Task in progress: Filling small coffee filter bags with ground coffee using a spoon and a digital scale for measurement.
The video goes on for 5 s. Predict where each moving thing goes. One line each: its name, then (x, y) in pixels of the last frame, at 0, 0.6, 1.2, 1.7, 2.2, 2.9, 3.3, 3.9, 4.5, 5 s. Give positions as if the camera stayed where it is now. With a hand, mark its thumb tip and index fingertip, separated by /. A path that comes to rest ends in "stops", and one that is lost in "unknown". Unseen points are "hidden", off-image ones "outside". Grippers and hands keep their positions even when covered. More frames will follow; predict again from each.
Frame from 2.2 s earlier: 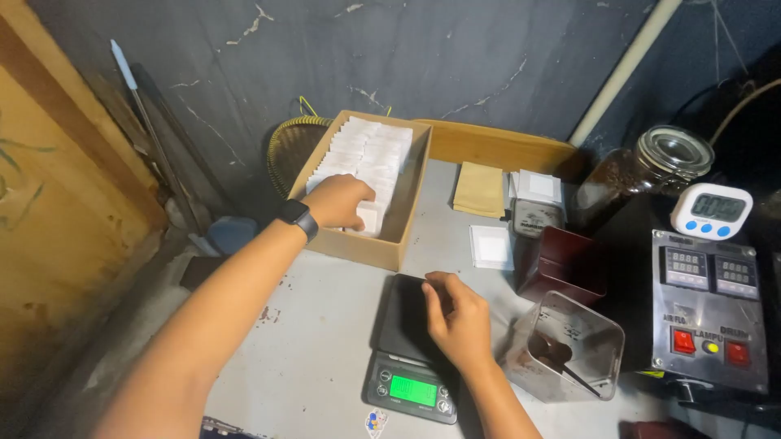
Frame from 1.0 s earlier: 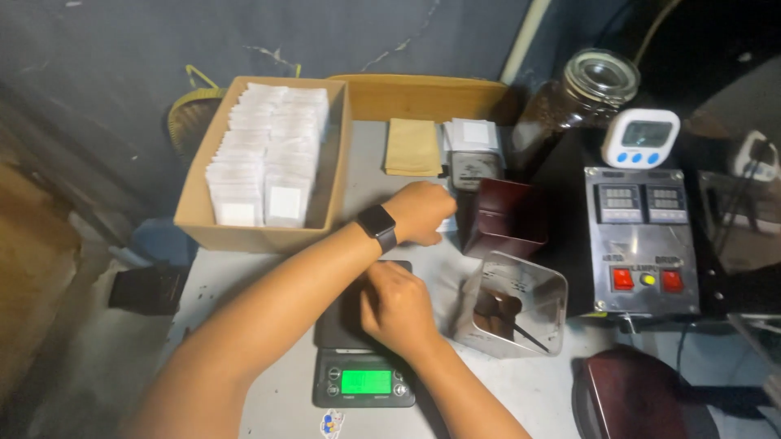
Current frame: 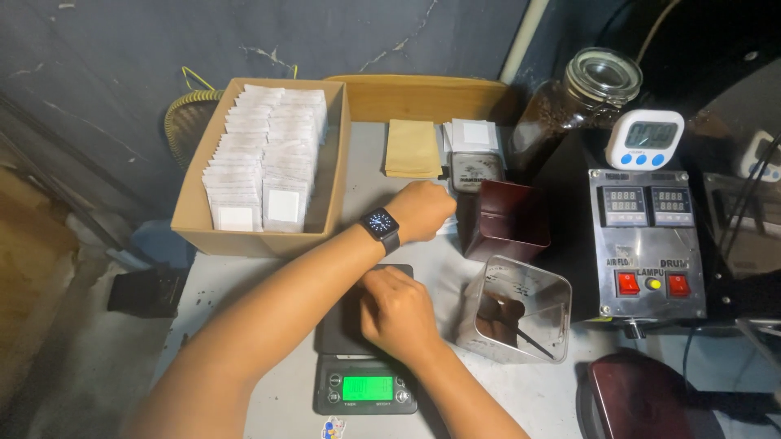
white coffee filter bag: (448, 226) (404, 219) (355, 250) (349, 271) (342, 272) (325, 281) (333, 289) (415, 288) (443, 263) (435, 256)
left hand: (429, 220)/(435, 218) (411, 235)/(414, 239) (371, 264)/(365, 273) (359, 306)/(362, 237) (347, 291)/(359, 244) (349, 305)/(351, 252) (347, 306)/(344, 265) (422, 305)/(421, 264) (452, 280)/(459, 241) (439, 274)/(455, 236)
right hand: (371, 293)/(363, 297) (408, 247)/(408, 228) (384, 266)/(383, 264) (389, 268)/(383, 276) (388, 268)/(384, 280) (346, 306)/(355, 259) (348, 302)/(367, 263) (535, 373)/(551, 349) (521, 327)/(521, 320) (527, 327)/(534, 331)

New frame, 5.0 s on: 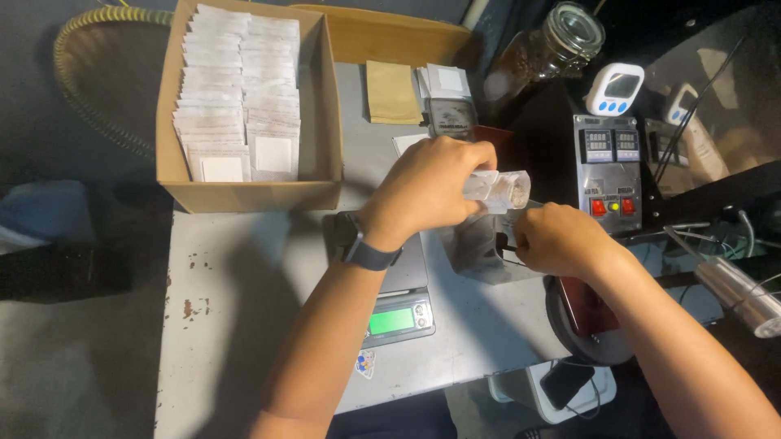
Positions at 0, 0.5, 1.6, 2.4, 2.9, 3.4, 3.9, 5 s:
white coffee filter bag: (498, 189) (501, 192) (502, 196) (512, 212) (510, 209) (506, 203) (512, 213) (522, 192)
black spoon: (510, 248) (509, 230) (512, 241) (510, 243) (540, 249) (574, 248) (588, 252) (632, 235)
left hand: (472, 209)/(487, 173) (479, 214)/(491, 175) (480, 219)/(490, 180) (488, 232)/(504, 194) (487, 229)/(501, 194) (492, 222)/(497, 192) (506, 234)/(508, 205) (517, 215)/(517, 184)
right hand: (523, 249)/(526, 253) (521, 234)/(523, 231) (523, 240)/(519, 243) (521, 236)/(522, 236) (570, 249)/(567, 244) (638, 261)/(629, 260) (654, 267)/(643, 265) (696, 275)/(701, 267)

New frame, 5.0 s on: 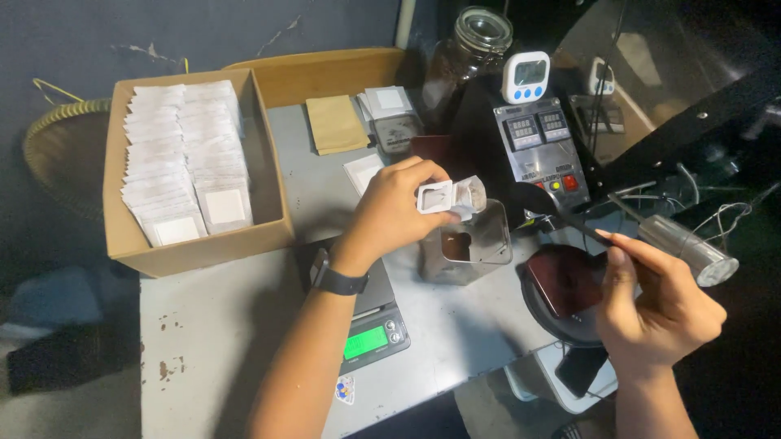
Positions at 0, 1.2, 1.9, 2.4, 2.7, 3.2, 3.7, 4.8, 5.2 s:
white coffee filter bag: (451, 196) (446, 203) (440, 203) (450, 217) (465, 220) (449, 206) (427, 202) (352, 253) (338, 236)
black spoon: (564, 216) (470, 248) (508, 249) (533, 237) (521, 235) (545, 238) (489, 271) (490, 260) (490, 260)
left hand: (454, 219)/(444, 190) (442, 222)/(442, 190) (441, 224)/(435, 195) (447, 242)/(444, 209) (470, 248)/(461, 211) (450, 230)/(442, 200) (425, 231)/(422, 193) (353, 280)/(338, 236) (321, 246)/(314, 227)
right hand: (618, 243)/(622, 235) (478, 239)/(477, 239) (551, 246)/(546, 242) (593, 243)/(589, 241) (562, 252)/(560, 242) (591, 263)/(591, 254) (493, 272)/(509, 240) (347, 256)/(355, 253) (329, 261)/(336, 240)

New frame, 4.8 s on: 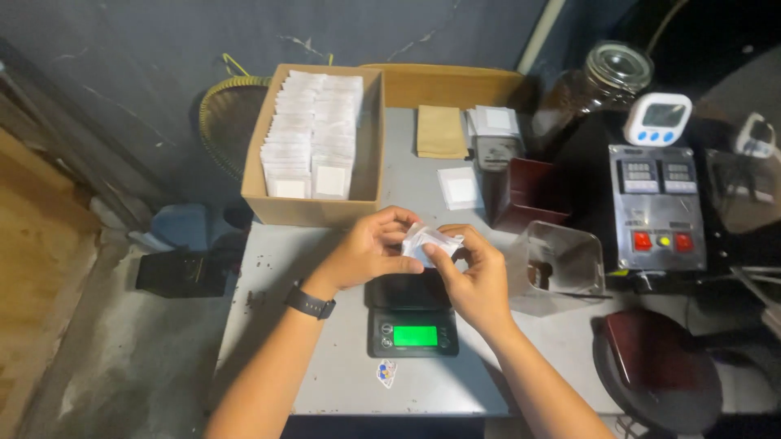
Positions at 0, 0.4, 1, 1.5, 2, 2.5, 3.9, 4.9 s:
white coffee filter bag: (431, 245) (421, 228) (421, 226) (419, 234) (419, 241) (421, 241) (423, 231) (407, 262)
left hand: (425, 270)/(422, 228) (404, 233)/(402, 215) (415, 244)/(411, 229) (411, 253)/(405, 238) (398, 244)/(402, 237) (398, 243)/(404, 237) (408, 247)/(402, 243) (403, 285)/(400, 251)
right hand: (427, 245)/(434, 245) (407, 248)/(419, 231) (421, 253)/(426, 239) (416, 248)/(418, 236) (422, 238)/(427, 226) (423, 244)/(426, 230) (428, 250)/(434, 230) (427, 242)/(433, 230)

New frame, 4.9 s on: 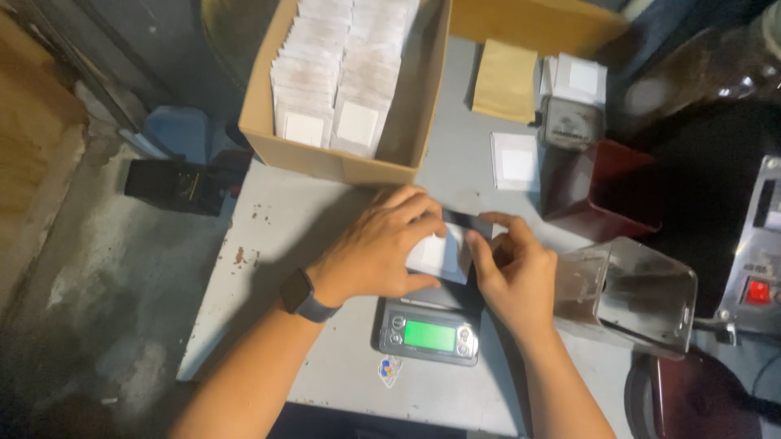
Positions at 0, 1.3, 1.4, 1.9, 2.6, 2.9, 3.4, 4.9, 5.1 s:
white coffee filter bag: (441, 254) (444, 251) (451, 250) (465, 234) (468, 229) (471, 221) (463, 213) (482, 218) (488, 213)
left hand: (431, 281)/(436, 239) (436, 275)/(451, 230) (436, 267)/(451, 232) (450, 246)/(469, 210) (455, 236)/(479, 213) (451, 245)/(448, 224) (448, 241)/(443, 224) (451, 256)/(438, 222) (418, 201)/(418, 182)
right hand: (471, 234)/(481, 219) (490, 229)/(496, 211) (489, 230)/(497, 212) (531, 228)/(536, 205) (460, 254)/(462, 227) (472, 236)/(473, 238) (457, 245)/(448, 242) (469, 240)/(464, 236) (474, 237)/(469, 231)

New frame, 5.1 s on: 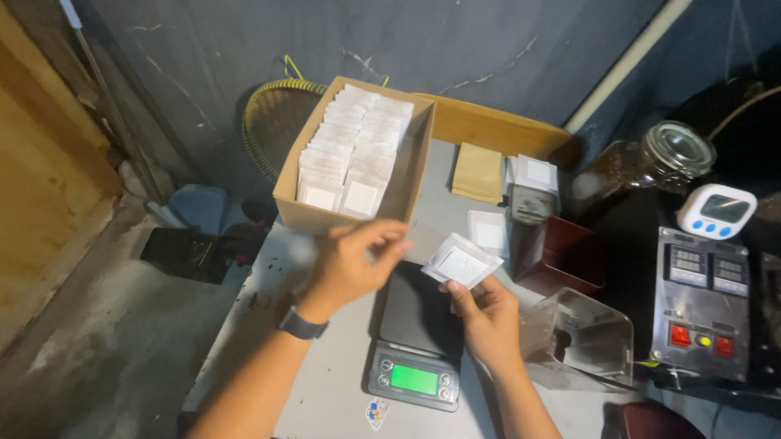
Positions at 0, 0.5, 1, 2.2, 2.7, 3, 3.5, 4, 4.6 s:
white coffee filter bag: (463, 262) (454, 262) (454, 263) (451, 265) (453, 263) (456, 266) (466, 261) (459, 271) (366, 193)
white coffee filter bag: (360, 199) (376, 200) (378, 193) (375, 193) (382, 186) (375, 188) (361, 192) (361, 192) hidden
left hand: (406, 244)/(406, 230) (358, 212)/(402, 167) (360, 203)/(387, 167) (371, 210)/(398, 150) (390, 197)/(415, 143) (405, 187)/(452, 154) (464, 272)/(481, 233) (452, 259)/(456, 257) (359, 179)/(368, 178)

